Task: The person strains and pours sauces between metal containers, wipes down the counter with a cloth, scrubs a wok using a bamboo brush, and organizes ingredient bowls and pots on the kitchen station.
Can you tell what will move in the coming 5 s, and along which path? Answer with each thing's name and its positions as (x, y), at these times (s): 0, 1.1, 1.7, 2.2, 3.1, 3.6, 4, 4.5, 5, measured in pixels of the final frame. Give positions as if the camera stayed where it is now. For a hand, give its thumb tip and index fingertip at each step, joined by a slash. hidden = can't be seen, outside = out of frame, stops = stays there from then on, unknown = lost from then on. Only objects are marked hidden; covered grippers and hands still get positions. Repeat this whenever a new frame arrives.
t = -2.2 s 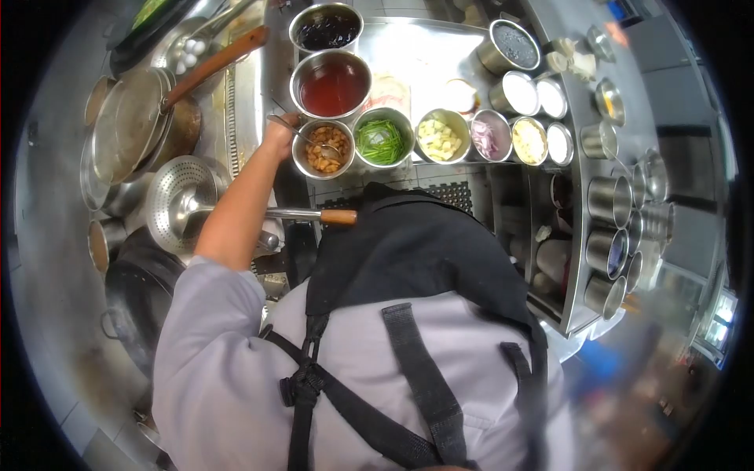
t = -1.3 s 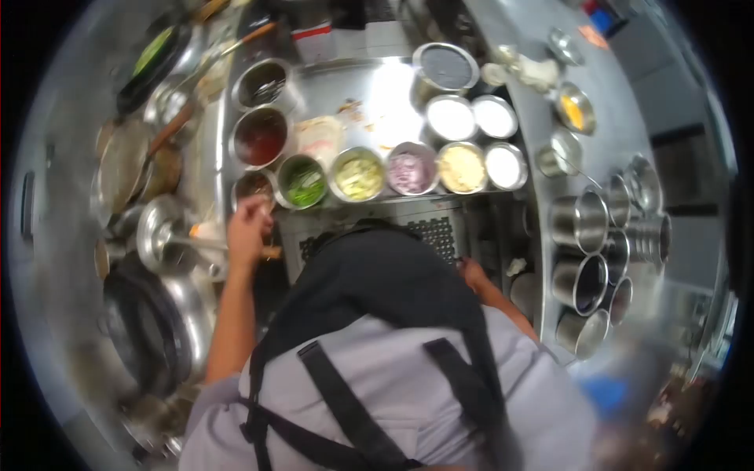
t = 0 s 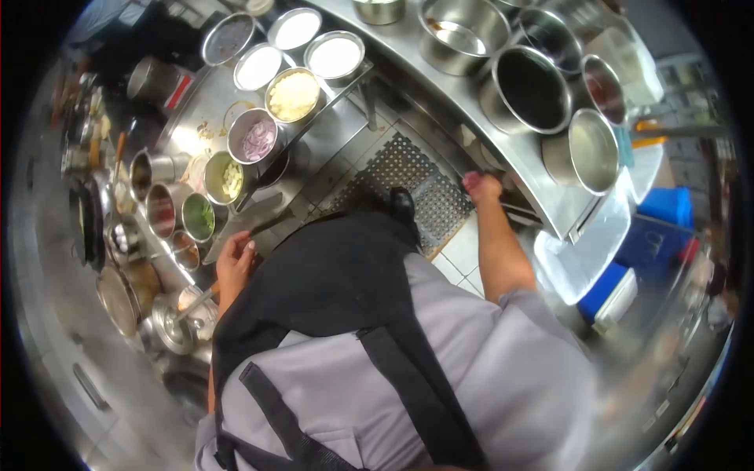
crumpled white paper towel: hidden (227, 242) (168, 222) (223, 124) (191, 161) (204, 148) (203, 134) (182, 144) (220, 120)
left hand: (251, 244)/(248, 234) (224, 243)/(220, 242) (169, 224)/(167, 226) (167, 237)/(161, 230) (228, 315)/(224, 313) (243, 327)/(238, 326) (249, 328)/(246, 327) (249, 329)/(247, 327) (251, 323)/(248, 321)
right hand: (476, 166)/(477, 167) (232, 248)/(224, 235) (174, 214)/(171, 210) (220, 113)/(218, 109) (190, 148)/(193, 150) (202, 136)/(201, 140) (201, 125)/(200, 128) (185, 139)/(187, 139) (216, 112)/(219, 109)

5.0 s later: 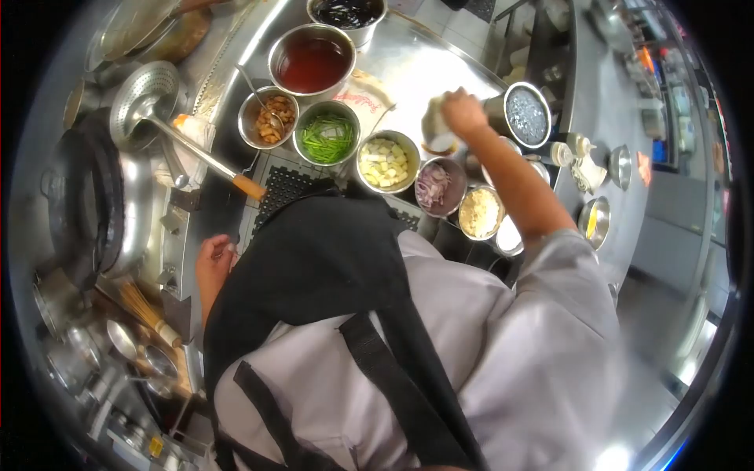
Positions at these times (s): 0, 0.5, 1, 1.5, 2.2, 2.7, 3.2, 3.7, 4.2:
crumpled white paper towel: (437, 113) (416, 115) (426, 134) (437, 100) (409, 111) (366, 77) (432, 86) (397, 57) (423, 139)
left hand: (229, 246)/(225, 239) (230, 249)/(227, 241) (230, 249)/(226, 242) (228, 245)/(225, 238) (221, 254)/(219, 246) (223, 265)/(220, 258) (220, 267)/(216, 261) (224, 263)/(222, 256) (226, 260)/(223, 254)
right hand: (448, 110)/(449, 108) (420, 120)/(425, 113) (437, 133)/(435, 129) (450, 101)/(450, 93) (423, 109)/(414, 104) (383, 76)/(382, 69) (437, 83)/(431, 75) (412, 72)/(398, 60) (435, 138)/(433, 134)

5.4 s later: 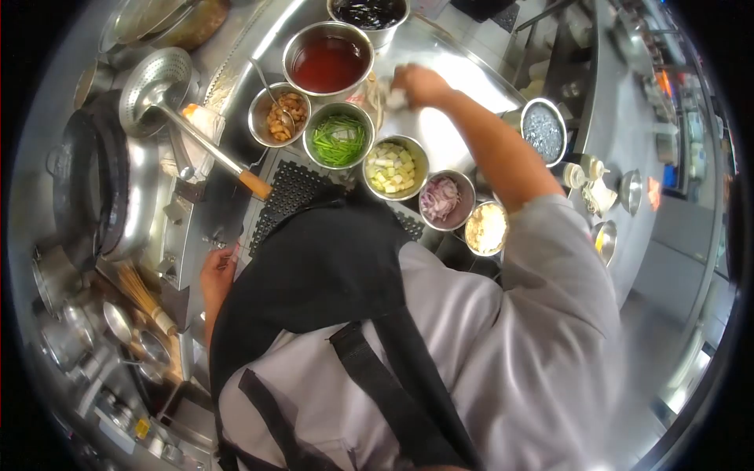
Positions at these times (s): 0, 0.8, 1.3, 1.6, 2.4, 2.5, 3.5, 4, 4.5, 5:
crumpled white paper towel: (396, 94) hidden hidden (396, 82) (445, 312) (442, 385) hidden hidden hidden hidden
left hand: (230, 260)/(227, 253) (225, 260)/(222, 253) (229, 255)/(224, 248) (235, 254)/(231, 245) (279, 252)/(283, 244) (304, 262)/(310, 255) (477, 353)/(479, 346) (471, 328)/(460, 326) (418, 157)/(415, 142) (316, 28)/(309, 30)
right hand: (415, 96)/(401, 89) (469, 108)/(470, 106) (485, 85)/(488, 88) (405, 95)/(410, 93) (443, 325)/(451, 309) (445, 394)/(453, 386) (462, 442)/(465, 440) (493, 450)/(498, 447) (494, 396)/(499, 389) (475, 337)/(480, 330)

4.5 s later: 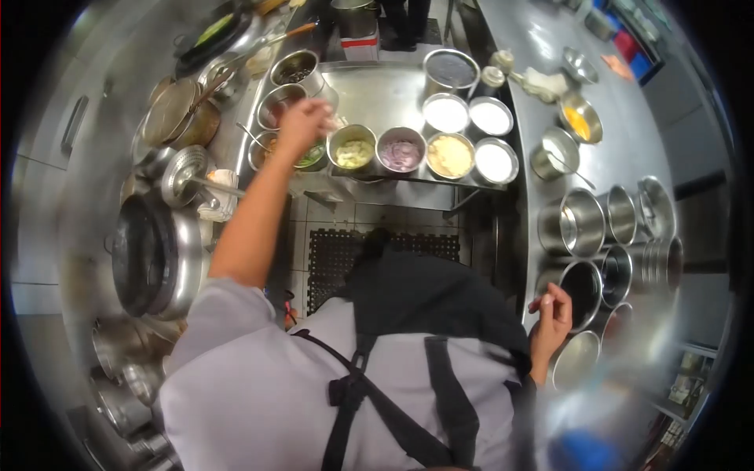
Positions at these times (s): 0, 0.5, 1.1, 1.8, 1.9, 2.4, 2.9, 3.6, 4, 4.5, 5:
steel pot for dark sauce: (297, 72) (297, 72) (301, 71) (398, 36) (459, 71) (621, 217) (623, 212) (605, 216) stops
light blue cloth: (598, 375) (598, 375) (598, 375) (598, 375) (598, 375) (598, 375) (598, 375) (598, 375) (598, 375) (584, 373) (477, 334)
left hand: (327, 110)/(327, 106) (270, 96)/(268, 100) (278, 73)/(281, 76) (373, 21)/(369, 24) (440, 42)/(437, 45) (624, 180)/(617, 176) (623, 189)/(618, 181) (582, 206)/(581, 203) (521, 179)/(530, 169) (522, 232)/(528, 220) (484, 332)/(492, 316)
right hand: (547, 296)/(550, 286) (482, 238)/(485, 231) (456, 302)/(460, 302) (496, 256)/(497, 249) (537, 245)/(535, 234) (643, 267)/(639, 269) (622, 258)/(629, 263) (604, 273)/(609, 260) (621, 365)/(626, 363) (571, 387)/(579, 384) (485, 353)/(499, 338)

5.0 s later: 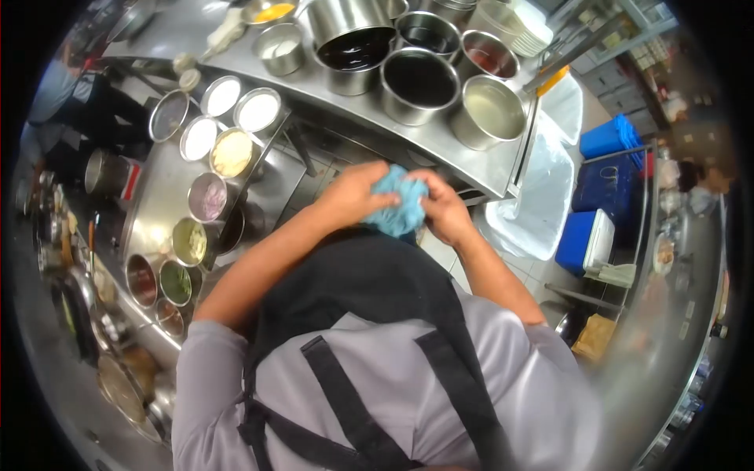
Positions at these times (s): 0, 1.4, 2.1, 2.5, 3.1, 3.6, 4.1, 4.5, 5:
steel pot for red oil: (145, 279) (145, 279) (143, 276) (106, 249) outside outside outside outside outside
light blue cloth: (397, 201) hidden hidden hidden (529, 110) stops
left hand: (391, 195)/(378, 179) (152, 257)/(151, 256) (136, 295)/(136, 293) (93, 268)/(96, 271) outside outside outside outside outside
right hand: (417, 202)/(409, 180) (566, 102)/(566, 100) (473, 105)/(472, 96) (475, 151)/(475, 145) (525, 158)/(528, 158) (517, 153)/(522, 149) stops

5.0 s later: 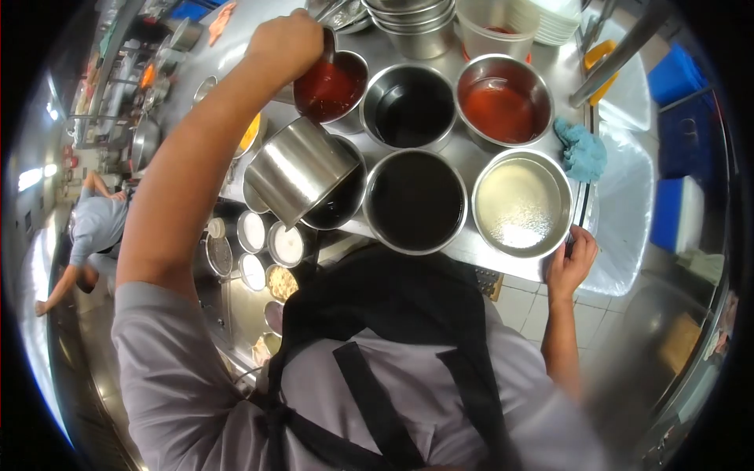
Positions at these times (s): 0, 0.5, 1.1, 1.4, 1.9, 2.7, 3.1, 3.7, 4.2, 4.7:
steel pot for red oil: (309, 49) (305, 77) (299, 78) (282, 72) (253, 7) outside stops
left hand: (312, 36)/(300, 39) (326, 43)/(320, 42) (303, 40)/(293, 42) (258, 51)/(245, 51) (213, 28)/(222, 30) (189, 56)/(211, 59) (237, 286)/(241, 290) (315, 333)/(319, 335) (363, 340)/(358, 335) (419, 406)/(414, 405)
right hand: (562, 238)/(572, 227) (563, 238)/(572, 228) (563, 240)/(571, 229) (562, 239)/(571, 228) (564, 240)/(572, 231) (562, 242)/(570, 236) (557, 240)/(565, 237) (552, 240)/(564, 236) (551, 249)/(562, 242) (551, 272)/(556, 255)

